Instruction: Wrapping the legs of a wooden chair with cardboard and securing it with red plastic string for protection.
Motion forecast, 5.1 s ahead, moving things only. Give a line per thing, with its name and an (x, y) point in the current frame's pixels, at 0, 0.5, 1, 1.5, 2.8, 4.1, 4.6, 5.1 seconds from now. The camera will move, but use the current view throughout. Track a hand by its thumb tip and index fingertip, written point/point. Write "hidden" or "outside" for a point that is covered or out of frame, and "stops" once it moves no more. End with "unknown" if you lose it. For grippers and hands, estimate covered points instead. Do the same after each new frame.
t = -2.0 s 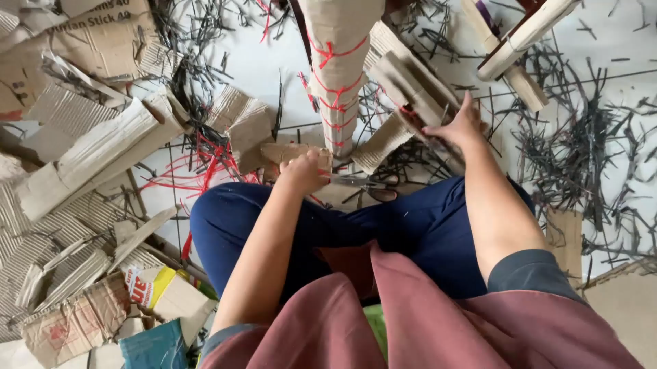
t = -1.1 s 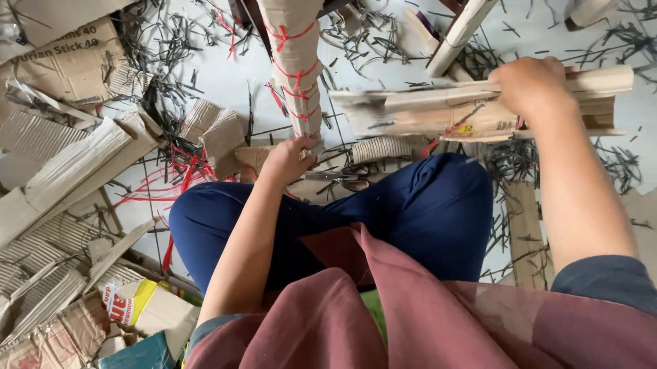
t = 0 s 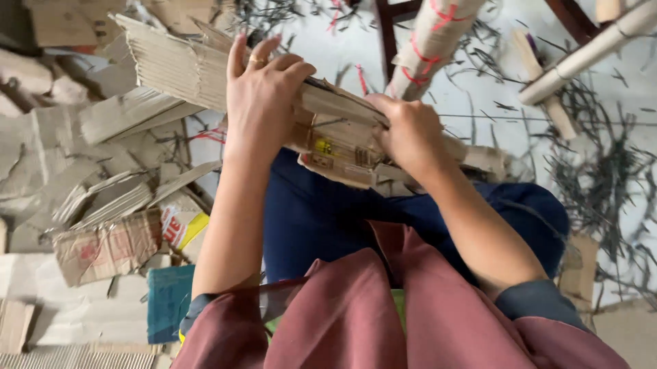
bundle of long cardboard strips: (298, 108) (156, 125) (162, 140) stops
dark wooden chair: (431, 31) (431, 31) (431, 31) outside (484, 23) (436, 83) (439, 87) (431, 39)
left hand: (299, 88)/(313, 73) (272, 142)/(260, 114) (395, 56)/(381, 50) (388, 35)/(397, 53) outside (344, 65)/(333, 45) (336, 87)/(329, 75) (314, 140)/(313, 121)
right hand: (385, 132)/(369, 100) (276, 140)/(268, 98) (408, 109)/(445, 95) (388, 133)/(416, 122) (429, 182)/(445, 175) (547, 119)/(572, 87) (446, 154)/(444, 144) (348, 170)/(345, 164)

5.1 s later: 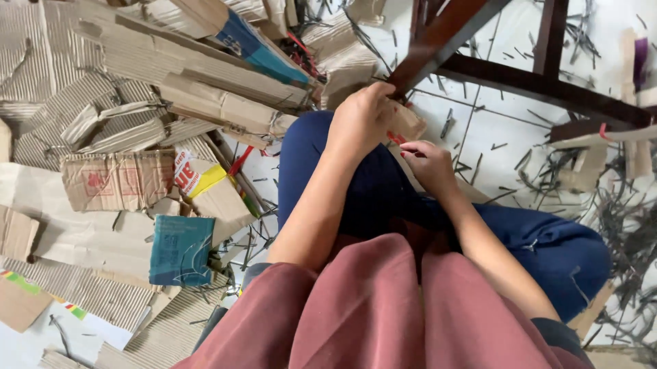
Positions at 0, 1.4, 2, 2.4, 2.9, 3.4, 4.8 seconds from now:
brown cardboard strip with blue print: (244, 41) (367, 32) (518, 82) (542, 80) (543, 64) (543, 73) (516, 100)
left hand: (387, 113)/(393, 90) (418, 96)/(369, 36) (484, 108)/(481, 107) (486, 86)/(472, 82) (482, 80)/(512, 39) (472, 102)/(511, 42) (416, 84)/(434, 71)
right hand: (402, 152)/(401, 145) (416, 124)/(410, 127) (561, 143)/(580, 118) (594, 105)/(582, 75) (595, 56)/(591, 41) (552, 95)/(594, 60) (398, 140)/(397, 135)

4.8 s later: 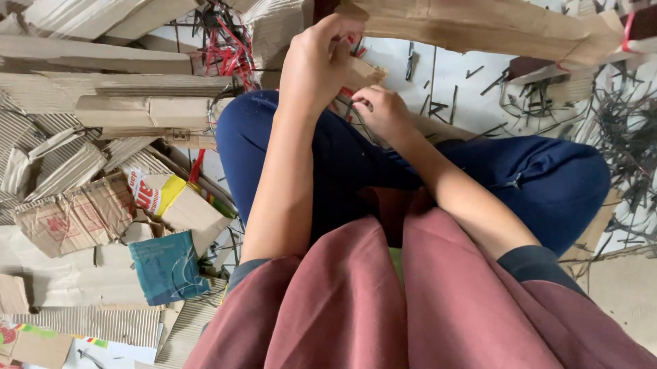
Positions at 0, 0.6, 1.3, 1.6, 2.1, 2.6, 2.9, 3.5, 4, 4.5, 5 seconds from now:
brown cardboard strip with blue print: (477, 26) (477, 26) (477, 26) (477, 26) (477, 26) (451, 31) (443, 32) (456, 35) (445, 37) (443, 40) (439, 35)
length of red plastic string: hidden (352, 71) (447, 85) (485, 19) outside (433, 33) (419, 62) (430, 55) (433, 63) (424, 61) (410, 56)
left hand: (342, 48)/(358, 27) (294, 36)/(306, 17) (390, 86)/(401, 96) (432, 68)/(440, 50) (431, 71)/(438, 47) (429, 53)/(416, 48) (409, 86)/(413, 83) (422, 90)/(402, 70) (441, 75)/(452, 75) (410, 82)/(410, 86) (409, 84)/(410, 93)
right hand: (358, 106)/(355, 99) (348, 78)/(350, 84) (506, 76)/(503, 97) (458, 95)/(470, 90) (444, 19)/(445, 17) (436, 21)/(440, 3) (421, 26)/(426, 15) (430, 48)/(431, 20) (434, 44)/(422, 19) (416, 50)/(422, 19) (405, 48)/(416, 25)

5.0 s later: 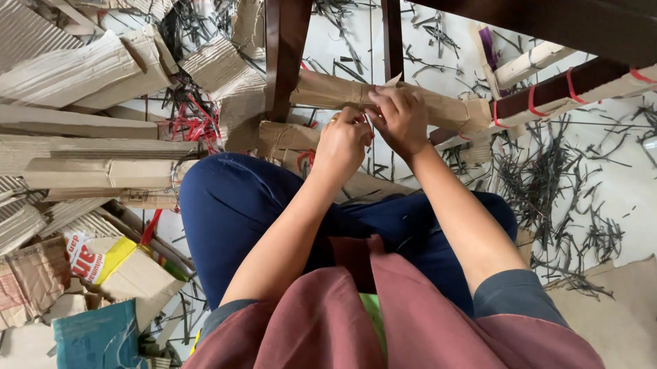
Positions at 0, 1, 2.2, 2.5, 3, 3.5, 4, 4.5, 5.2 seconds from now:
length of red plastic string: (368, 115) (395, 101) (393, 90) (392, 92) (389, 102) (387, 95) (384, 88) (404, 80) (390, 90)
left hand: (368, 136)/(369, 143) (390, 109)/(388, 107) (382, 113)/(379, 68) (386, 112)/(385, 95) (389, 120)/(382, 115) (372, 117)/(373, 113) (381, 135)/(378, 138) (397, 100)/(388, 78) (380, 85)/(387, 78)
right hand: (363, 109)/(371, 93) (387, 102)/(390, 86) (408, 107)/(395, 106) (399, 95)/(394, 105) (396, 101)/(393, 105) (399, 94)/(404, 96) (385, 61)/(391, 67) (406, 80)/(412, 87) (400, 88)/(392, 95)

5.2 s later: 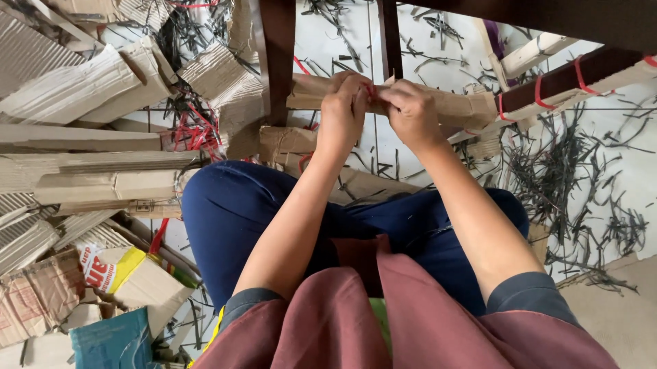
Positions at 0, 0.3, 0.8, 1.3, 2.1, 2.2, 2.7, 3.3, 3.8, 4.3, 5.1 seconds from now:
length of red plastic string: (371, 91) (367, 91) (375, 95) (374, 96) (361, 111) (366, 116) (386, 109) (386, 109) (386, 109) (386, 109) (369, 107)
black-handled scissors: hidden hidden hidden hidden hidden hidden hidden (359, 177) (383, 161) (413, 201) (403, 219)
left hand: (365, 87)/(371, 81) (359, 86)/(368, 78) (365, 101)/(369, 95) (365, 106)/(371, 96) (341, 143)/(329, 153) (333, 149)/(326, 154) (381, 196)/(388, 178) (367, 176)/(370, 170) (389, 165)/(387, 156) (425, 243)/(420, 226) (352, 112)/(355, 110)
right hand: (385, 90)/(378, 97) (377, 92)/(371, 101) (382, 100)/(375, 101) (386, 95)/(383, 92) (365, 157)/(361, 152) (356, 180)/(357, 177) (415, 144)/(408, 163) (406, 163)/(412, 167) (392, 175)/(371, 194) (389, 210)/(392, 223) (414, 230)/(423, 229)

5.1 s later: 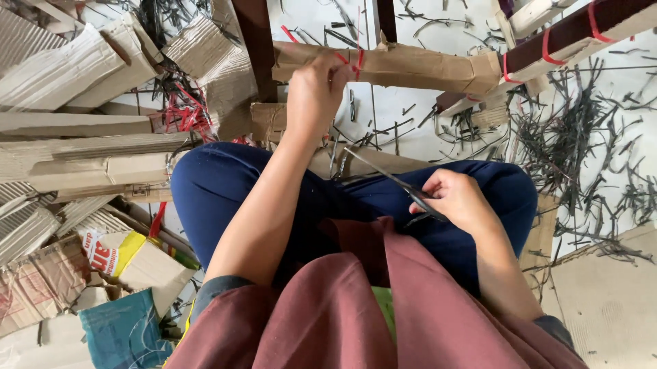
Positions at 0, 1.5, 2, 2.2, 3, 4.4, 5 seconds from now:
black-handled scissors: (406, 188) (388, 132) (380, 123) (372, 113) (363, 117) (285, 150) (285, 150)
left hand: (341, 72)/(344, 70) (339, 53)/(333, 38) (346, 55)/(332, 15) (344, 57)/(333, 26) (327, 117)/(317, 96) (292, 183)/(300, 187) (288, 177)/(294, 183)
right hand: (417, 200)/(426, 198) (427, 149)/(390, 173) (422, 138)/(381, 154) (411, 121)/(375, 148) (369, 111)/(373, 117) (248, 128)/(233, 120) (240, 141)/(247, 135)

